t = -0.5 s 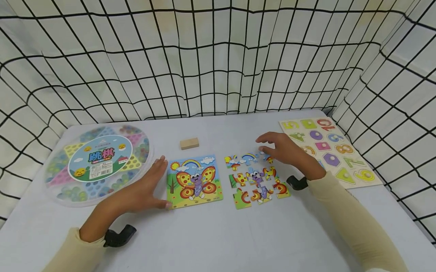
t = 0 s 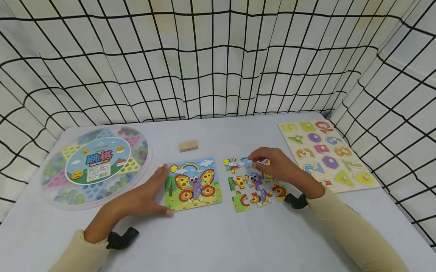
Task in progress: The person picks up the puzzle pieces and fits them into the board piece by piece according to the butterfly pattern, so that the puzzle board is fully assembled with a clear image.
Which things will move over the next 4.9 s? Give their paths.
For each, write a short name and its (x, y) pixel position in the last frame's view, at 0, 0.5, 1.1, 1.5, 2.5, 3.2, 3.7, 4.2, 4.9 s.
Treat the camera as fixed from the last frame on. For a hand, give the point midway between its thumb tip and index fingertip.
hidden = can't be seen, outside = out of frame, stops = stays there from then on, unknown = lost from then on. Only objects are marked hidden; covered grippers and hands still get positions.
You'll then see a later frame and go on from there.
green corner puzzle piece with red wing arc: (240, 202) (240, 202) (240, 202) (238, 205) (232, 199) (211, 190) (193, 191) (186, 190) (179, 193)
right hand: (242, 162) (233, 184) (230, 195) (229, 199) (223, 191) (200, 183) (186, 182) (178, 182) (173, 185)

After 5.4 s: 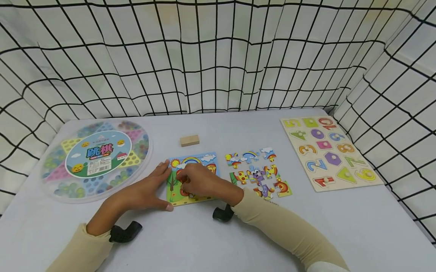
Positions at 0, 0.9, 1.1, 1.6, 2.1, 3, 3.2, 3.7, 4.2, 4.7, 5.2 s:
right hand: (174, 183) (167, 184) (169, 178) (188, 167) (208, 164) (241, 171) (246, 176) (254, 183) (254, 188) (254, 190) (255, 193)

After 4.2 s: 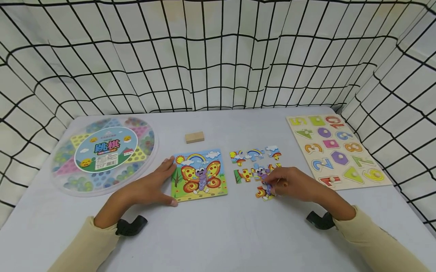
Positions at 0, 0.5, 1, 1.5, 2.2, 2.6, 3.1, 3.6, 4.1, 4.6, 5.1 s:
puzzle piece with purple butterfly body and feet: (266, 192) (266, 192) (266, 192) (262, 186) (237, 183) (223, 183) (212, 184) (199, 185) stops
right hand: (258, 186) (258, 188) (259, 191) (254, 183) (230, 180) (217, 179) (204, 180) (193, 182) (190, 183) stops

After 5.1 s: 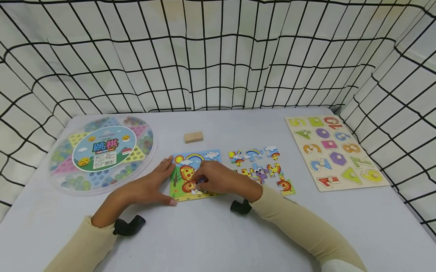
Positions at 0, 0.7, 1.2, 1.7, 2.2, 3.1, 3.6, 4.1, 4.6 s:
right hand: (187, 184) (185, 185) (187, 182) (194, 173) (212, 169) (257, 173) (272, 175) (276, 179) (274, 183)

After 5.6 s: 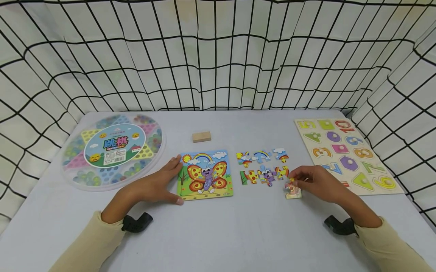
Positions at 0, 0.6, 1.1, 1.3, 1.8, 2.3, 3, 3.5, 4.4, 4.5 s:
corner puzzle piece with orange-red wing: (293, 190) (282, 185) (268, 177) (263, 176) (249, 176) (236, 176) (222, 180) (220, 181) stops
right hand: (282, 181) (272, 176) (260, 169) (254, 168) (240, 168) (226, 168) (213, 173) (211, 174) (209, 177) (209, 178)

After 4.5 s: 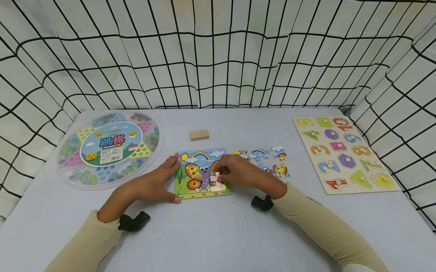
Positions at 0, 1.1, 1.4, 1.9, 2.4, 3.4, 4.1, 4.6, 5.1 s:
right hand: (207, 176) (207, 178) (210, 175) (216, 170) (226, 169) (237, 171) stops

